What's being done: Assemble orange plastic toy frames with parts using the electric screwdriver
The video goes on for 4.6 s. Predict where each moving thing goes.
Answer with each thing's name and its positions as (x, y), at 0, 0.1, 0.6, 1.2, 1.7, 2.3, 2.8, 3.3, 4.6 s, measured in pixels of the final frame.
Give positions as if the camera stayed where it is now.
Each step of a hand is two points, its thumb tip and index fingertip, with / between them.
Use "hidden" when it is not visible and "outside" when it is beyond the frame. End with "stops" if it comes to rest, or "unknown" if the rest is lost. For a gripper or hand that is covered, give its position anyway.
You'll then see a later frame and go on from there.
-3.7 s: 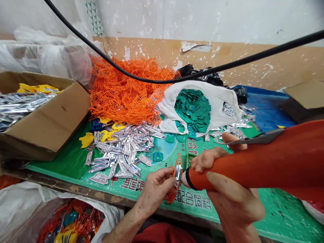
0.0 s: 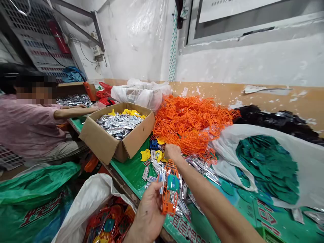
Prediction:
orange toy frame with teal and silver parts: (170, 189) (171, 189) (167, 206) (173, 208) (175, 206) outside (237, 241) (236, 237) outside
yellow plastic toy hood: hidden hidden hidden (161, 148) (174, 149) outside outside outside outside
left hand: (165, 182)/(165, 184) (165, 183)/(165, 185) (165, 191)/(163, 196) (169, 204)/(167, 182) (180, 202)/(174, 187) outside outside outside outside

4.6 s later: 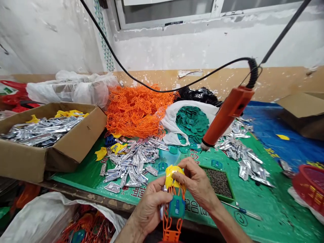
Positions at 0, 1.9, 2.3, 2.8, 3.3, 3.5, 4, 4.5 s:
orange electric screwdriver: (226, 117) hidden (232, 130) (230, 141) stops
orange toy frame with teal and silver parts: (175, 208) (179, 214) (180, 213) (181, 214) stops
yellow plastic toy hood: (174, 177) (183, 187) (184, 188) stops
left hand: (176, 198)/(179, 180) (185, 190)/(189, 191) (187, 190)/(189, 192) stops

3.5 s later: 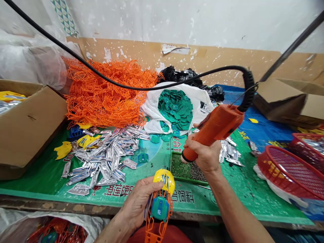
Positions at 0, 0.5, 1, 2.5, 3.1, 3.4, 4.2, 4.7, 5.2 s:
orange electric screwdriver: (213, 131) (214, 130) (213, 131) (223, 143) (229, 152) (234, 156) (221, 136) (218, 138) (238, 139)
orange toy frame with teal and silver parts: (159, 210) (160, 209) (162, 208) (162, 209) (163, 210) (162, 209) (162, 204) stops
yellow plastic toy hood: (164, 182) (165, 181) (165, 181) (164, 181) (163, 181) (163, 180) (162, 176) stops
left hand: (168, 184)/(170, 185) (167, 184)/(170, 184) (168, 183)/(170, 182) (171, 185)/(172, 182) (170, 184)/(171, 180) (169, 184)/(170, 182) (166, 180)/(166, 181) (166, 180)/(167, 181) (165, 178)/(166, 177)
right hand: (186, 139)/(193, 134) (187, 139)/(192, 138) (186, 141)/(191, 138) (183, 154)/(195, 131) (177, 160)/(180, 156) (176, 161)/(182, 150) (188, 144)/(193, 145) (187, 144)/(191, 146) (196, 144)/(204, 135)

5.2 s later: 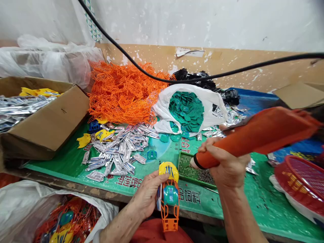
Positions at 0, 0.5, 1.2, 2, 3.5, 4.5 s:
orange electric screwdriver: (251, 138) (243, 147) (241, 147) (242, 158) (233, 142) (242, 147)
orange toy frame with teal and silver parts: (170, 198) (169, 198) (170, 198) (168, 199) (167, 201) (167, 204)
yellow plastic toy hood: (169, 172) (168, 172) (168, 172) (166, 173) (171, 175) (175, 180)
left hand: (173, 174)/(173, 174) (172, 174)/(172, 174) (171, 174)/(172, 174) (172, 176)/(172, 175) (172, 175)/(174, 180) (171, 176)/(170, 181)
right hand: (206, 144)/(215, 135) (198, 154)/(211, 131) (198, 154)/(209, 133) (188, 162)/(193, 154) (198, 149)/(204, 150) (195, 160)/(206, 135)

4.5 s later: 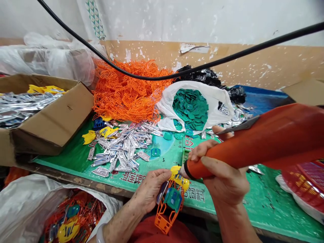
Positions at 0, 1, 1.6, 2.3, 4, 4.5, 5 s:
orange electric screwdriver: (253, 145) (256, 156) (249, 117) hidden hidden (274, 130) (274, 130)
orange toy frame with teal and silver parts: (172, 200) (172, 206) (159, 187) (129, 206) outside outside hidden
yellow plastic toy hood: (179, 177) (179, 180) (171, 161) (154, 176) outside outside hidden
left hand: (176, 173)/(174, 178) (179, 174)/(178, 181) (162, 158)/(168, 160) (126, 184)/(143, 178) unknown
right hand: (202, 157)/(213, 132) (191, 164)/(195, 157) (216, 132)/(229, 118) (155, 171)/(154, 164) (84, 232)/(78, 236) (152, 155)/(150, 158) (164, 141)/(165, 138)

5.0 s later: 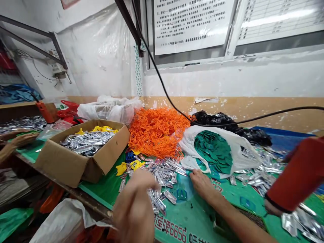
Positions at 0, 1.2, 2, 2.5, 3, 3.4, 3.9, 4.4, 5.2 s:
orange electric screwdriver: (299, 175) (299, 175) (299, 175) (299, 175) (299, 175) (299, 175) (299, 175) (287, 175) (270, 175)
orange plastic toy frame: hidden (190, 200) (194, 212) (194, 212) (192, 210) (189, 209) (193, 216) (213, 241) outside
teal plastic toy canopy: (190, 173) (193, 197) (214, 219) (206, 216) (204, 218) (202, 217) (201, 224) (214, 238) (215, 241)
right hand: (188, 181)/(189, 177) (196, 194)/(187, 184) (206, 226)/(207, 210) (201, 225)/(201, 204) (198, 225)/(197, 204) (199, 222)/(197, 203) (200, 232)/(196, 208) unknown

